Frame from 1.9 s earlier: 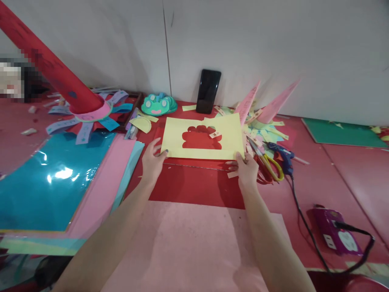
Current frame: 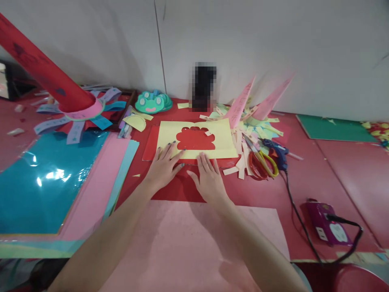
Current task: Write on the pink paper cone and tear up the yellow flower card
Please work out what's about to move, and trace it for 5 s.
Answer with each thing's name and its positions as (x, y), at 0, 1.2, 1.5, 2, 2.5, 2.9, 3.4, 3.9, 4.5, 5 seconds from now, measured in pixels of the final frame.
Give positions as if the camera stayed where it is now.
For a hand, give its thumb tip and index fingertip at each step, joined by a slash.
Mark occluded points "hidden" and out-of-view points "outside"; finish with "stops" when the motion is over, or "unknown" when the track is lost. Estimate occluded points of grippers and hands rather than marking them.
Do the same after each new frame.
left hand: (182, 164)/(185, 150) (182, 161)/(183, 147) (185, 163)/(190, 157) (195, 164)/(195, 154) (194, 161)/(192, 157) (190, 158)/(191, 157) (190, 159)/(192, 157) (191, 162)/(195, 156) (191, 163)/(196, 159) (191, 159)/(194, 158)
right hand: (188, 172)/(198, 156) (205, 164)/(199, 154) (203, 162)/(196, 154) (200, 160)/(198, 153) (202, 157)/(198, 153) (202, 159)/(196, 156) (206, 160)/(195, 155) (200, 163)/(195, 155) stops

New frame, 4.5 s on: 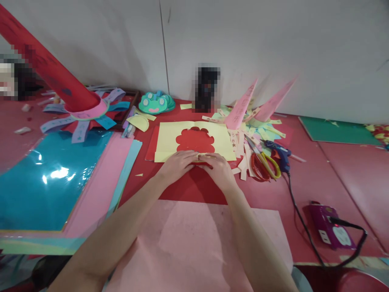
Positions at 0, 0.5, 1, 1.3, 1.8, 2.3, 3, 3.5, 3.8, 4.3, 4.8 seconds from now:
yellow card with flower cutout: (195, 142) (194, 144) (193, 142) (195, 141) (196, 140) (198, 138) (192, 141) (187, 140) (196, 143) (195, 149) (200, 148)
left hand: (193, 163)/(198, 159) (193, 159)/(196, 159) (193, 159)/(194, 159) (186, 155)/(189, 156) (159, 141)/(163, 144) (169, 143)/(170, 147) (190, 151)/(188, 163) (190, 151)/(190, 164) (192, 153)/(192, 167) (195, 159)/(194, 171) (193, 157)/(193, 161)
right hand: (203, 163)/(197, 158) (203, 161)/(198, 160) (201, 159)/(196, 159) (203, 157)/(200, 158) (204, 157)/(201, 157) (212, 153)/(208, 152) (204, 157)/(200, 154) (204, 153)/(199, 159) (202, 154)/(203, 163) (197, 158)/(197, 167) (204, 154)/(203, 165)

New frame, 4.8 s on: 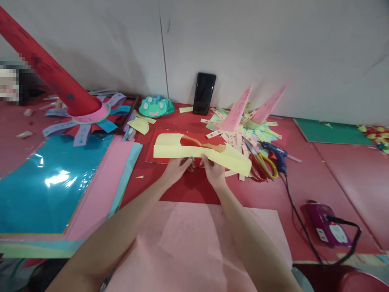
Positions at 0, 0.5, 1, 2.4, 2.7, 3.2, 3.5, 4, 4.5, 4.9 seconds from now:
yellow card with flower cutout: (200, 149) (201, 147) (208, 145) (197, 146) (193, 145) (192, 146) (193, 146) (194, 143) (196, 144) (201, 148)
left hand: (193, 158)/(193, 162) (192, 158)/(192, 162) (179, 146)/(180, 150) (188, 153)/(186, 165) (187, 155)/(186, 166) (187, 155)/(185, 168) (187, 155)/(186, 166) (187, 151)/(186, 160) (188, 150)/(186, 160) (190, 155)/(187, 167)
right hand: (203, 155)/(203, 166) (203, 155)/(204, 167) (208, 153)/(208, 166) (201, 113)/(210, 110) (197, 110)/(208, 108) (198, 109)/(207, 110) (198, 107)/(207, 109) (189, 152)/(191, 161) (192, 158)/(195, 166) (194, 158)/(194, 164)

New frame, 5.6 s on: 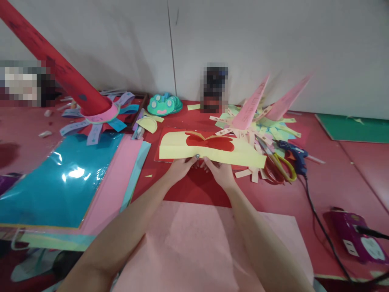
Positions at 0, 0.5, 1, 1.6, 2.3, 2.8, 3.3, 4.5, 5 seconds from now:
yellow card with flower cutout: (210, 148) (207, 146) (199, 141) (203, 150) (200, 148) (196, 144) (189, 149) (189, 147) (187, 146)
left hand: (200, 155)/(198, 163) (192, 149)/(192, 159) (194, 151)/(192, 160) (202, 160)/(199, 170) (197, 154)/(194, 167) (196, 153)/(194, 164) (201, 155)/(199, 167) (199, 154)/(193, 168) (196, 152)/(195, 164)
right hand: (204, 157)/(203, 161) (209, 155)/(205, 158) (206, 157)/(204, 154) (203, 162)/(203, 169) (208, 157)/(207, 162) (210, 155)/(205, 161) (204, 160)/(200, 167) unknown

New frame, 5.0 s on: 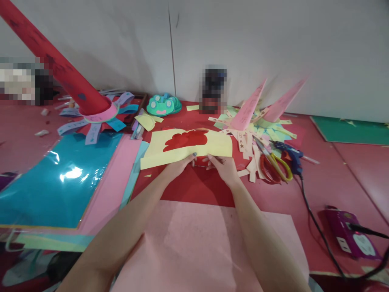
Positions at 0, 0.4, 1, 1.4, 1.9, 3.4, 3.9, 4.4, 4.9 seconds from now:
right hand: (208, 155)/(205, 159) (213, 152)/(210, 156) (217, 149)/(214, 154) (222, 148)/(219, 152) (223, 147)/(220, 152) (206, 156)/(203, 154) (220, 149)/(217, 152) (208, 156)/(207, 154) (211, 152)/(207, 155)

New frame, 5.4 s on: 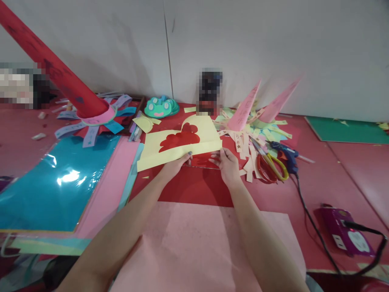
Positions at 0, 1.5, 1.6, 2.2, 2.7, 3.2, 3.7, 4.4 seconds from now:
yellow card with flower cutout: (181, 142) (188, 150) (188, 150) (199, 144) (199, 148) (206, 146) (209, 144) (209, 146)
left hand: (190, 151)/(190, 162) (194, 157)/(194, 165) (194, 157)/(194, 165) (193, 156)/(195, 162) (197, 160)/(196, 169) (193, 158)/(194, 163) (192, 157)/(194, 163) (196, 159)/(195, 166)
right hand: (221, 148)/(218, 152) (207, 153)/(204, 159) (208, 153)/(204, 158) (215, 150)/(211, 155) (201, 159)/(199, 156) (209, 154)/(205, 157) (215, 151)/(209, 157) (203, 158)/(199, 156)

